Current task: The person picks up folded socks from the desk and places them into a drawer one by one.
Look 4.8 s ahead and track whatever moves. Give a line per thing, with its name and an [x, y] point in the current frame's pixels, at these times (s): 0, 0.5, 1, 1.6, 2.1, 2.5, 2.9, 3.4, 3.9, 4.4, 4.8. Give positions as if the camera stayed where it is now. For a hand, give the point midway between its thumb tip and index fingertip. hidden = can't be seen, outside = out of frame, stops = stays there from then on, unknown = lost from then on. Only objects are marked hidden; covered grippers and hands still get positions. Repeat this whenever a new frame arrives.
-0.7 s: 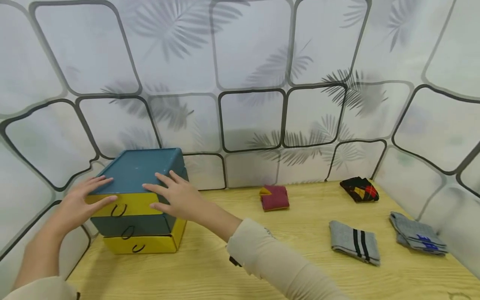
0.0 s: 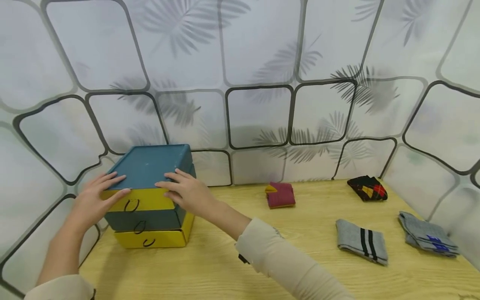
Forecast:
blue and yellow three-drawer cabinet: [151, 179] [159, 179] [170, 178] [182, 177] [193, 177] [203, 177] [203, 176] [209, 175] [221, 174] [229, 172] [228, 172]
yellow drawer with loop handle: [138, 200] [149, 200] [163, 199] [178, 198] [191, 198] [201, 197] [200, 197] [209, 196] [222, 194] [231, 192] [230, 192]
dark blue drawer with loop handle: [143, 221] [153, 220] [165, 220] [180, 219] [192, 219] [203, 218] [202, 218] [208, 217] [220, 216] [228, 213] [220, 219]
left hand: [127, 183] [140, 183] [152, 183] [167, 183] [181, 182] [191, 182] [185, 183] [193, 182] [207, 180] [216, 178] [207, 164]
right hand: [160, 190] [174, 189] [187, 188] [202, 187] [216, 187] [228, 186] [220, 186] [228, 186] [241, 183] [250, 181] [243, 187]

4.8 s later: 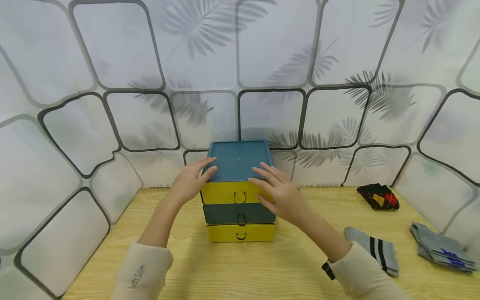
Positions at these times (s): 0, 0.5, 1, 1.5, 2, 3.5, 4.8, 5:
yellow drawer with loop handle: [239, 193] [237, 193] [236, 198] [237, 202] [237, 207] [240, 220] stops
left hand: [218, 164] [210, 158] unknown
right hand: [252, 188] [240, 200] [239, 204] [241, 217] [241, 227] [242, 259] [294, 175] [297, 187]

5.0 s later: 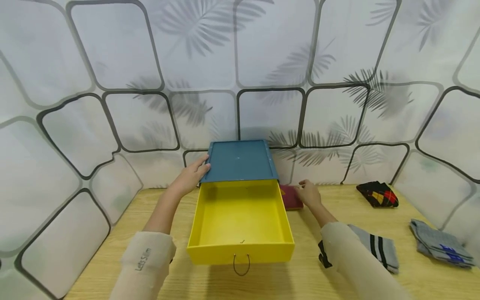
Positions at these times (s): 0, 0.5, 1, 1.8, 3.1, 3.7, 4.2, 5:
folded magenta and yellow socks: [290, 197] [290, 198] [292, 197] [295, 195] [320, 172] [285, 180] [243, 199] [223, 221]
right hand: [297, 186] [296, 200] unknown

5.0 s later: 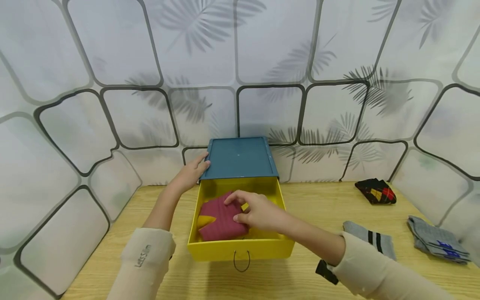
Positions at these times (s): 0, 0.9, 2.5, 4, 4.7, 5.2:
folded gray socks with black stripes: [372, 239] [372, 239] [365, 244] [349, 218] [323, 189] [285, 192]
right hand: [230, 211] [304, 184] [362, 235] [352, 205] [329, 175] [293, 176]

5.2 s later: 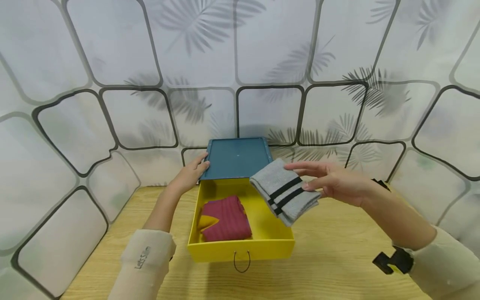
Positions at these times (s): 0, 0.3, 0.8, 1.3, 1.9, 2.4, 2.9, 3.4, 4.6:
yellow drawer with loop handle: [241, 223] [241, 223] [241, 223] [241, 223] [241, 223] [241, 223] [241, 224] [241, 223] [239, 208]
folded gray socks with black stripes: [285, 192] [260, 202] [252, 208] [247, 209] [252, 212] stops
right hand: [292, 176] [269, 185] [257, 196] [255, 198] [256, 201] [238, 262] [242, 270] [246, 265] [244, 229]

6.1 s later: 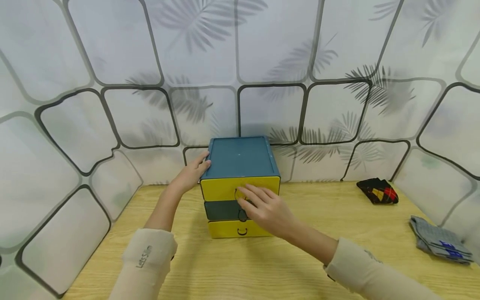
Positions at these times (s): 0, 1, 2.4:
dark blue drawer with loop handle: [233, 211] [238, 215] [243, 235]
right hand: [241, 202] [244, 225] [245, 273]

